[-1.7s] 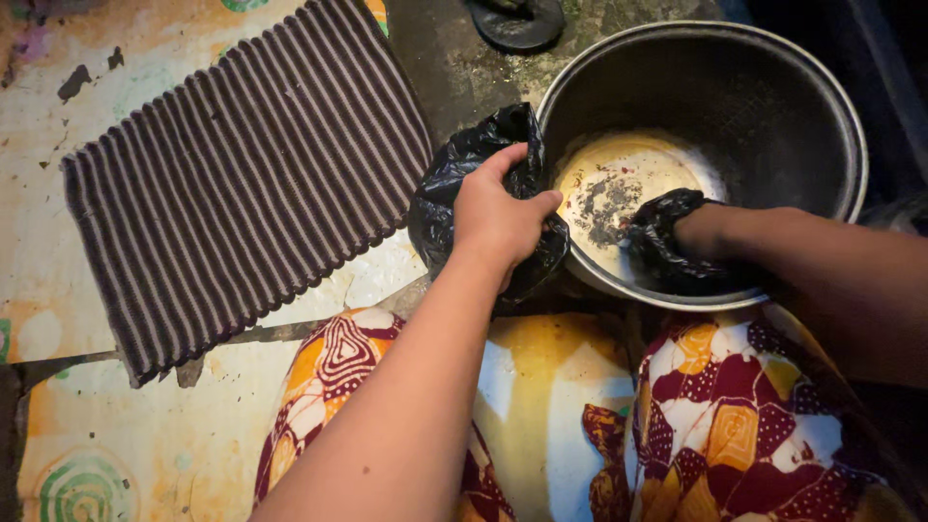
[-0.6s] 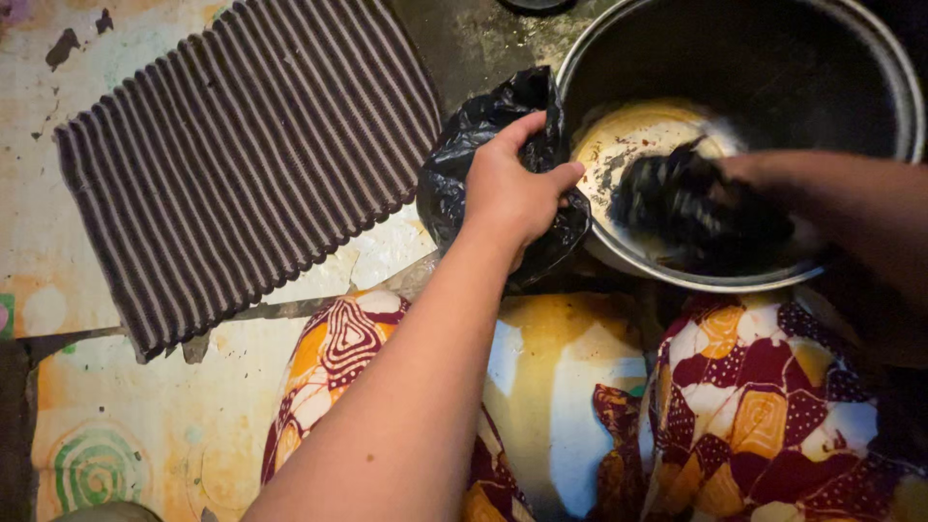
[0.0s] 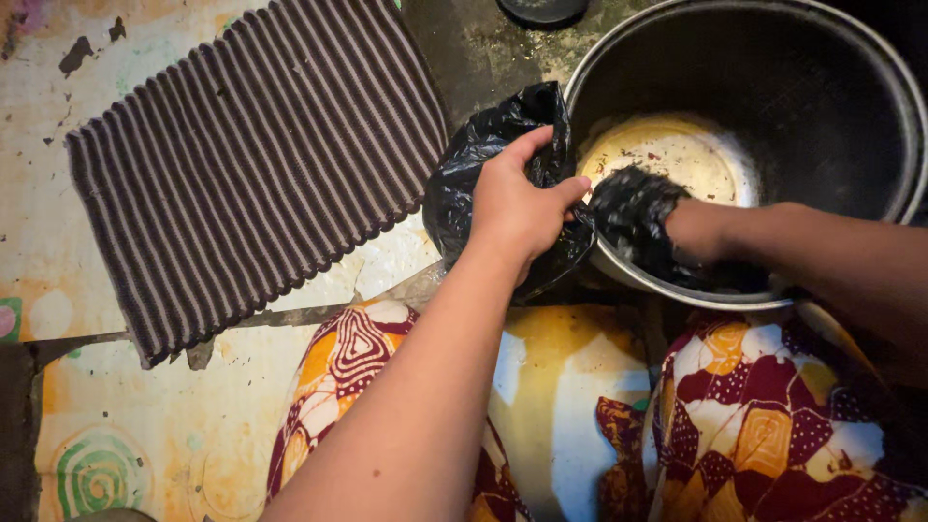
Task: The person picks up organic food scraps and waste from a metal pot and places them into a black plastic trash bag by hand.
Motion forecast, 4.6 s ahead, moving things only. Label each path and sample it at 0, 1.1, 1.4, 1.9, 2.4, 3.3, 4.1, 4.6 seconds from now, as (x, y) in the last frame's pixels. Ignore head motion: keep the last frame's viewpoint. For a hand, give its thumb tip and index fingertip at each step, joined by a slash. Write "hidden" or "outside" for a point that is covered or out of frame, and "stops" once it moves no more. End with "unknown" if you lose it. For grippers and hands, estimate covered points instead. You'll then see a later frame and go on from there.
black plastic trash bag: (493, 188) (493, 181) (493, 185) (491, 184) (501, 214) (451, 245) (461, 241) (473, 230)
crumpled black plastic bag: (645, 220) (671, 238) (665, 234) (666, 222) (674, 134) (488, 158) (517, 161) (539, 87)
left hand: (588, 184)/(558, 134) (584, 182)/(556, 132) (583, 181)/(553, 132) (578, 180)/(550, 134) (464, 102)/(476, 118) (344, 114)/(398, 118) (410, 131)/(410, 113) (402, 115)/(430, 116)
right hand: (673, 256)/(670, 249) (655, 250)/(640, 246) (671, 241)/(660, 246) (661, 222)/(639, 228) (662, 75)/(616, 72) (454, 134)/(419, 150) (482, 143)/(457, 158) (514, 71)/(483, 69)

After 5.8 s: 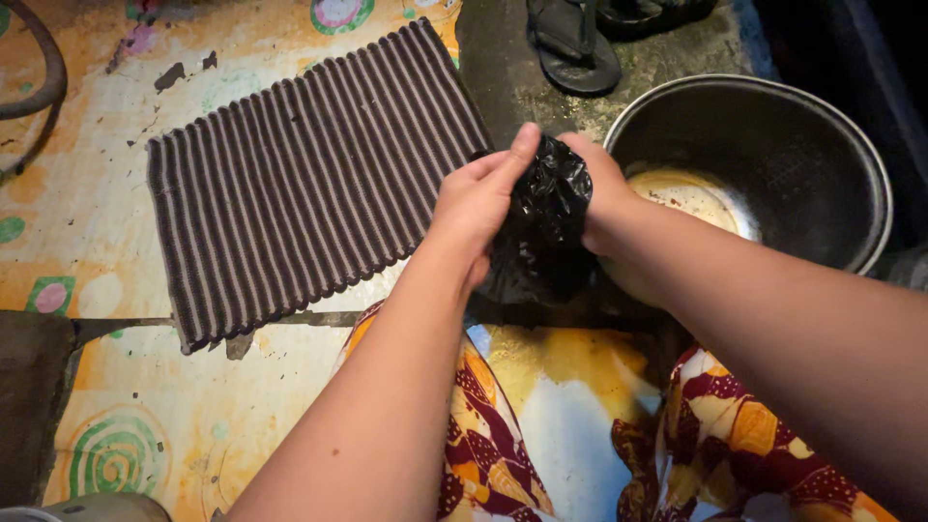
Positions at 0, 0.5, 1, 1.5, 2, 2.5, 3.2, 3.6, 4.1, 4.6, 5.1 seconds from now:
black plastic trash bag: (529, 273) (549, 263) (553, 260) (564, 254) (596, 261) (643, 279) (644, 262) (689, 283) (749, 282) (776, 276) (785, 272)
crumpled black plastic bag: (548, 188) (588, 154) (575, 145) (567, 142) (626, 142) (744, 171) outside outside outside outside hidden
left hand: (536, 137)/(541, 159) (558, 177)/(569, 184) (564, 171)/(536, 149) (545, 180)/(548, 140) (613, 97)/(603, 119) (706, 89)/(687, 145) (823, 168)/(805, 199) (867, 185)/(860, 216) (911, 186)/(908, 217) outside outside
right hand: (544, 147)/(533, 161) (615, 134)/(609, 126) (588, 151)/(566, 144) (577, 139)/(573, 131) (629, 130)/(634, 108) (774, 131)/(746, 139) outside outside outside outside outside

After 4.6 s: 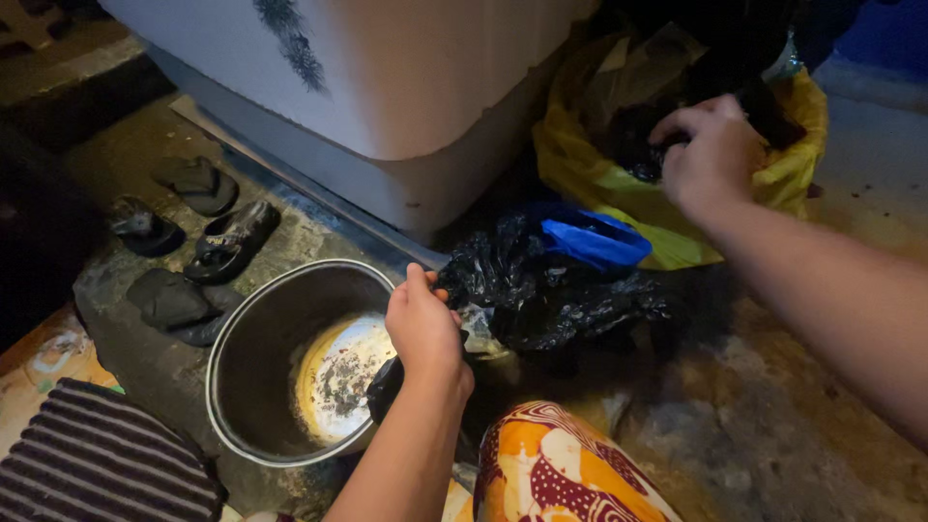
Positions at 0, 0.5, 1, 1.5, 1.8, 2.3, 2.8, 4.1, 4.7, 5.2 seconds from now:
black plastic trash bag: (387, 391) (386, 388) (442, 438) outside outside outside outside outside outside (245, 511)
left hand: (412, 269)/(436, 278) (403, 267)/(429, 275) (348, 293)/(397, 304) (202, 387)/(314, 392) (51, 464)/(195, 446) outside/(93, 520) outside/(66, 519) (92, 513)/(63, 442) (81, 508)/(35, 448) (58, 518)/(179, 520)
right hand: (681, 152)/(660, 138) (615, 156)/(653, 179) (473, 192)/(488, 190) (355, 454)/(315, 402) (350, 466)/(315, 419) (354, 457)/(346, 426) (242, 451)/(222, 424) (159, 504)/(150, 481) (161, 516)/(135, 492) (172, 446)/(181, 488)

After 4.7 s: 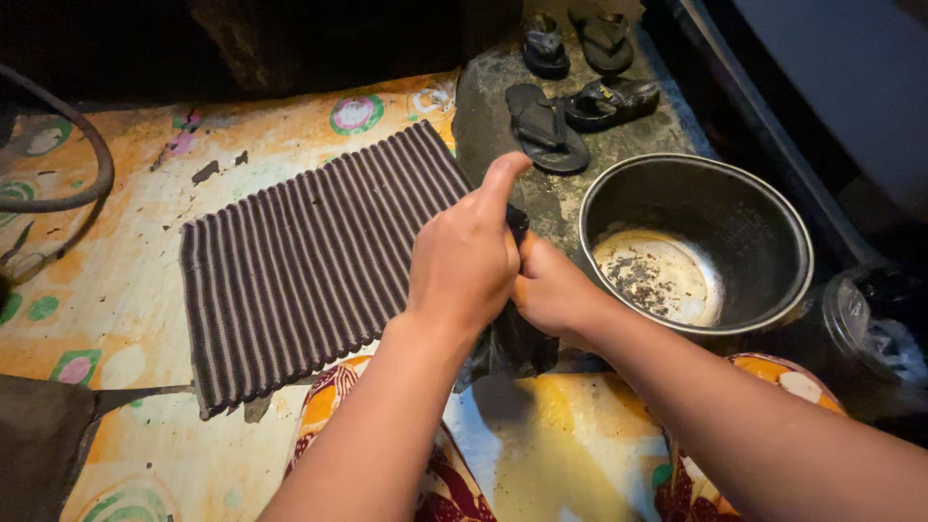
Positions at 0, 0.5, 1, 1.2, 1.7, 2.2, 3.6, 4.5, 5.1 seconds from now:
black plastic trash bag: (515, 331) (521, 320) (488, 303) (460, 308) (425, 310) (442, 281) (502, 316) (513, 302) (517, 307)
left hand: (494, 221)/(522, 158) (464, 217)/(474, 287) (516, 277)/(496, 303) (516, 303)/(490, 320) (485, 293)/(491, 309) (474, 335)/(466, 339) (486, 308)/(494, 275) (512, 262)/(500, 238) (508, 242)/(482, 205)
right hand: (486, 273)/(474, 244) (519, 234)/(493, 268) (517, 253)/(512, 279) (508, 271)/(511, 290) (529, 309)/(527, 308) (495, 333)/(480, 290) (490, 244)/(503, 270) (505, 244)/(497, 227) (520, 245)/(511, 240)

